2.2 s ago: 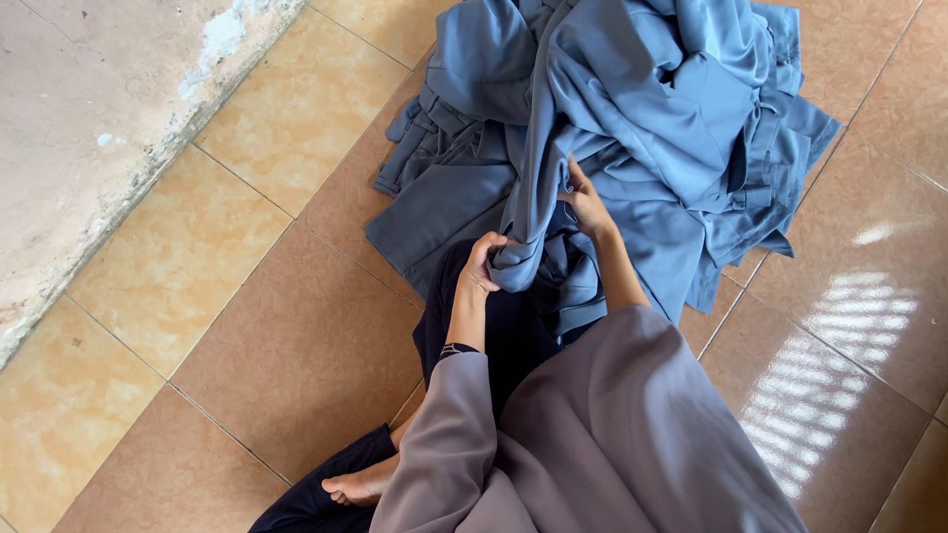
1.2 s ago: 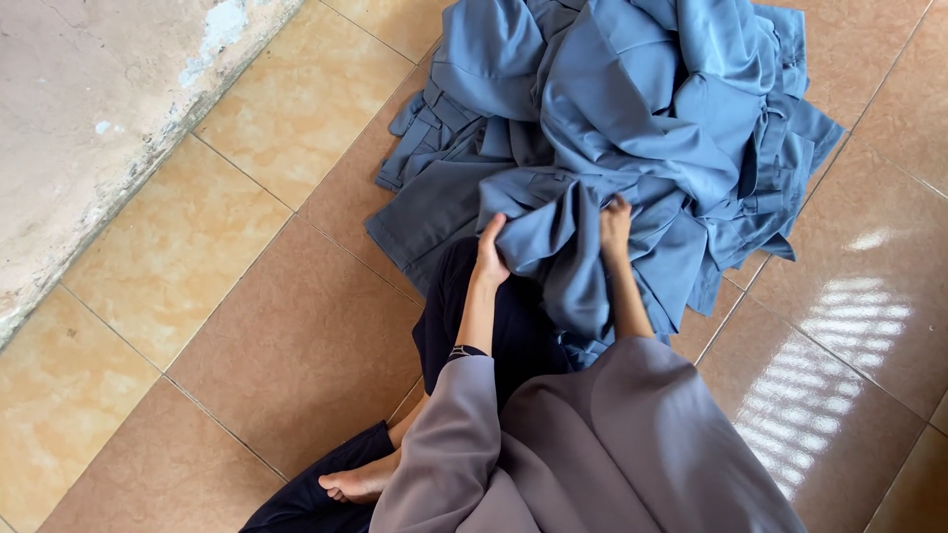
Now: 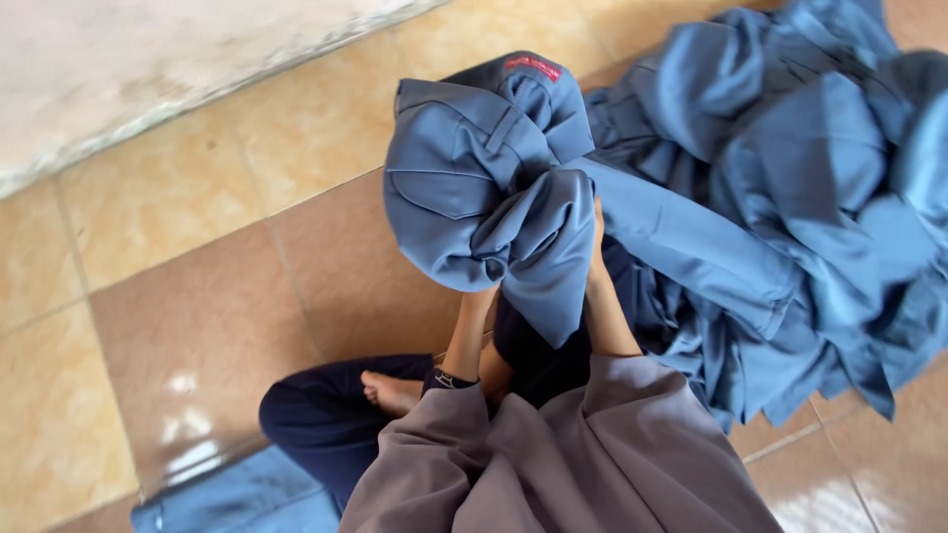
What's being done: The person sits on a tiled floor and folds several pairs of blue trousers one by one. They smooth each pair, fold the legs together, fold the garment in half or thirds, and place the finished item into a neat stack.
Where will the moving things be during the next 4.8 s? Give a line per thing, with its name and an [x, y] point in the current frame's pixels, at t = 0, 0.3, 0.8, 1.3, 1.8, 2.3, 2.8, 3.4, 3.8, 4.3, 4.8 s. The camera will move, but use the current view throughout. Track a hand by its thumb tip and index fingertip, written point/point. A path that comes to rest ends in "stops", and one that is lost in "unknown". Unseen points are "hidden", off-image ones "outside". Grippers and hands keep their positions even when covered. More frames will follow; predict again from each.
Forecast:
blue trousers: [504, 200] [366, 230] [373, 254] [380, 248] [364, 249] [368, 247] [389, 264] [397, 247] [367, 237] [317, 212] [354, 211]
left hand: [520, 252]/[472, 227] [411, 272]/[353, 272] [335, 286]/[294, 294] [396, 297]/[385, 290] [301, 289]/[281, 283] [395, 279]/[390, 270] [441, 300]/[418, 284] [317, 263]/[310, 259] [310, 246]/[286, 234] [325, 221]/[310, 217] [287, 190]/[288, 191]
right hand: [569, 199]/[552, 208] [406, 196]/[393, 216] [440, 284]/[430, 271] [467, 237]/[441, 250] [426, 264]/[430, 251] [446, 255]/[440, 250] [438, 243]/[443, 238] [468, 210]/[474, 200] [384, 194]/[390, 188] [336, 258]/[333, 215] [390, 291]/[377, 283]

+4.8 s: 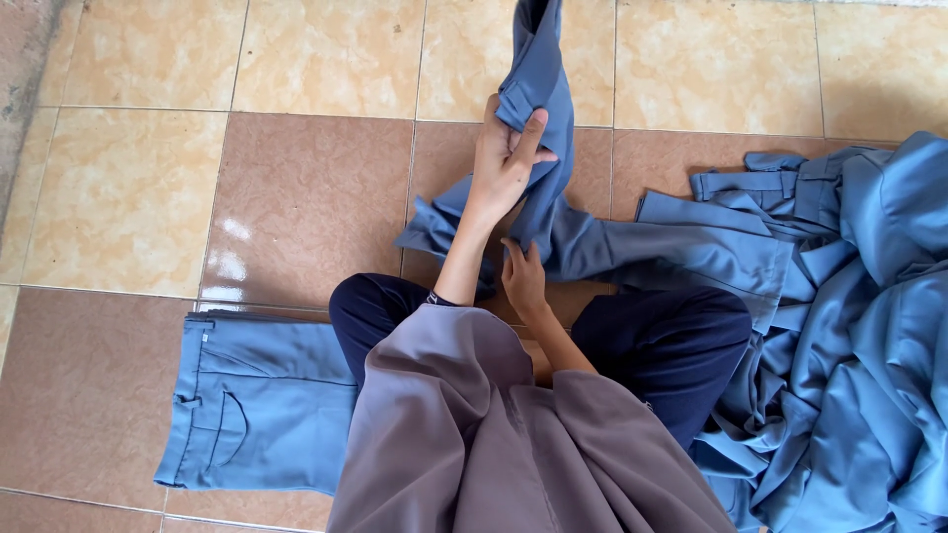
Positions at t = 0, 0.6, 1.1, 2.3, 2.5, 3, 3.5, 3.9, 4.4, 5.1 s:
blue trousers: [545, 163] [565, 155] [532, 160] [556, 191] [555, 186] [553, 185] [547, 193] [486, 209] [507, 146] [522, 184]
left hand: [542, 115]/[530, 116] [537, 117]/[522, 90] [461, 96]/[451, 77] [410, 224]/[373, 219] [521, 256]/[513, 239] [490, 239]/[488, 230] [448, 188]/[444, 182] [383, 160]/[367, 157] [404, 137]/[330, 99] [398, 250]/[392, 222]
right hand: [511, 252]/[504, 239] [503, 223]/[529, 210] [533, 237]/[539, 230] [582, 247]/[581, 241] [584, 237]/[583, 234] [582, 232]/[583, 232] [635, 219]/[635, 220] [616, 226]/[618, 223] [743, 137]/[729, 112] [673, 230]/[667, 218]

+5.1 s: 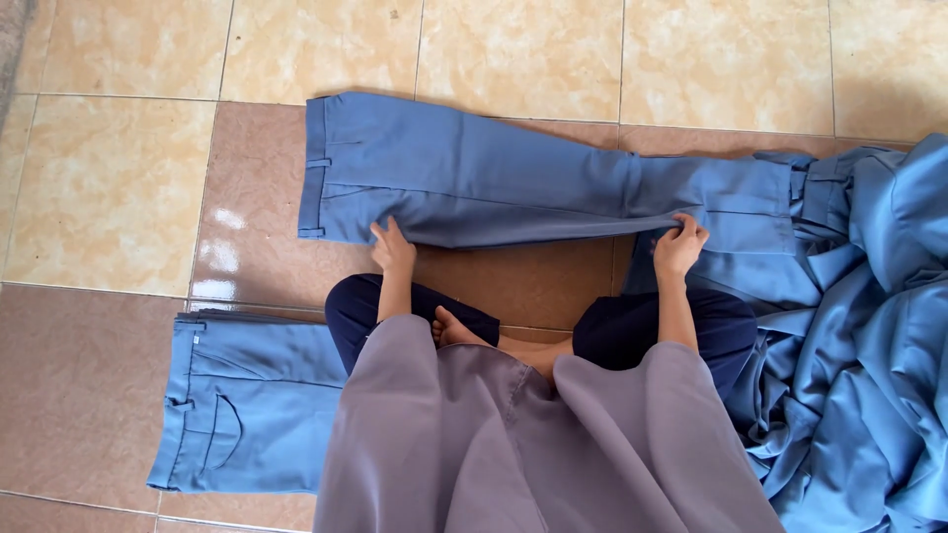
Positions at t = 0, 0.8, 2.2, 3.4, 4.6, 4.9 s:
blue trousers: [526, 181] [471, 182] [443, 187] [443, 188] [454, 198] [441, 195]
left hand: [397, 247]/[391, 219] [392, 248]/[365, 221] [440, 247]/[436, 245] [451, 251]/[449, 246] [476, 238]/[477, 232] [500, 236]/[496, 234]
right hand: [681, 231]/[675, 219] [647, 229]/[657, 222] [658, 229]/[696, 228] [699, 223]/[695, 235] [625, 231]/[627, 214] [564, 253]/[564, 244]

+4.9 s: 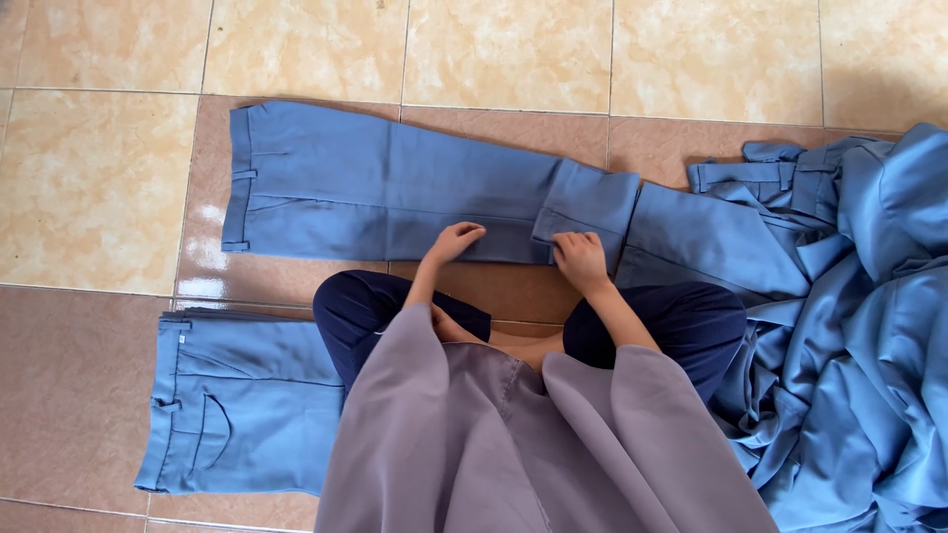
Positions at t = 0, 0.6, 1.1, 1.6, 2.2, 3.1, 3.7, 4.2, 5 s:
blue trousers: [430, 190] [414, 186] [392, 183] [392, 183] [495, 195] [538, 196] [506, 194] [503, 194] [470, 191]
left hand: [489, 230]/[486, 229] [485, 218]/[480, 201] [399, 222]/[379, 209] [409, 231]/[386, 208] [410, 221]/[375, 210] [446, 229]/[437, 222] [469, 228]/[466, 226] [509, 229]/[505, 212] [476, 247]/[475, 259]
right hand: [554, 247]/[554, 238] [577, 229]/[591, 214] [546, 251]/[553, 242] [536, 265]/[534, 249] [655, 223]/[657, 237] [631, 217]/[632, 194] [533, 251]/[539, 246] [524, 258]/[530, 245] [551, 252]/[531, 236]

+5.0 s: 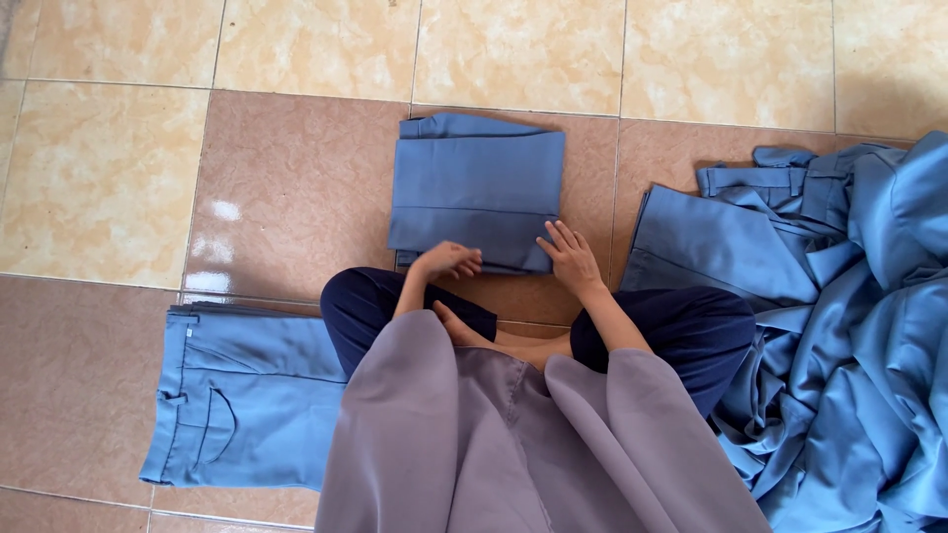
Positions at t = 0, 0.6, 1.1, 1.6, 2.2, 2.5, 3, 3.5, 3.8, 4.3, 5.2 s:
blue trousers: [477, 192] [544, 184] [546, 185] [543, 187] [544, 191] [544, 194] [545, 193] [563, 193] [630, 157] [575, 183] [540, 205]
left hand: [482, 249]/[480, 261] [460, 225]/[456, 218] [484, 253]/[471, 245] [491, 231]/[479, 229] [487, 237]/[470, 229] [489, 237]/[470, 234] [498, 228]/[482, 207] [550, 259]/[531, 226] [599, 251]/[599, 243] [499, 228]/[483, 227] [471, 226]/[454, 220]
right hand: [557, 256]/[537, 239] [570, 236]/[578, 222] [573, 243]/[585, 242] [562, 241]/[570, 236] [578, 233]/[590, 235] [578, 240]/[592, 245] [593, 230]/[625, 230] [604, 210]/[623, 197] [551, 174]/[561, 161] [502, 277]/[501, 232] [587, 234]/[618, 221]

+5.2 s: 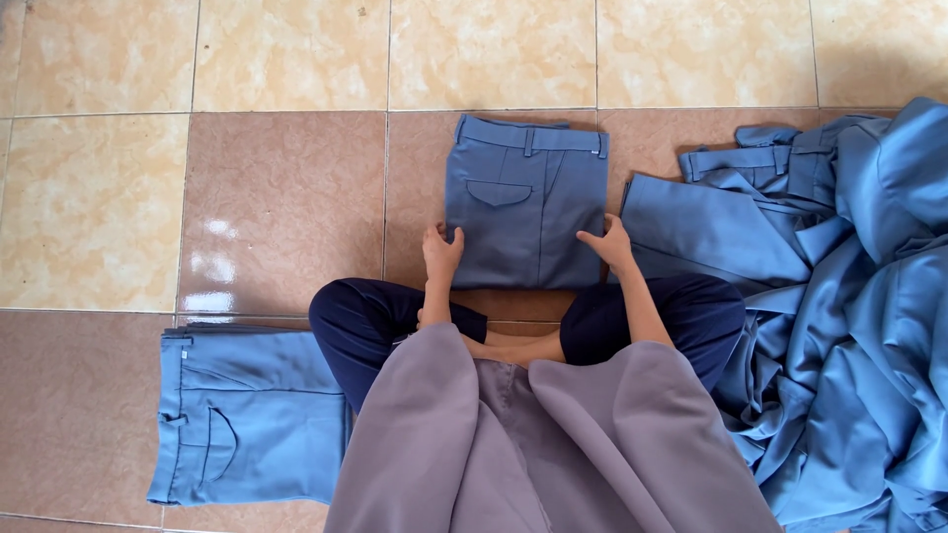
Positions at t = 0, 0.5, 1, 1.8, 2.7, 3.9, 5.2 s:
blue trousers: [526, 204] [524, 198] [513, 192] [511, 196] [515, 203] [519, 220] [286, 297]
left hand: [458, 230]/[442, 225] [450, 209]/[446, 197] [465, 230]/[436, 228] [476, 274]/[438, 252] [495, 274]/[461, 264] [475, 219]/[467, 232] [241, 394]/[242, 373]
right hand: [575, 230]/[606, 215] [591, 195]/[602, 179] [575, 224]/[597, 213] [561, 265]/[586, 241] [566, 270]/[585, 253] [565, 216]/[581, 222] [363, 256]/[354, 228]

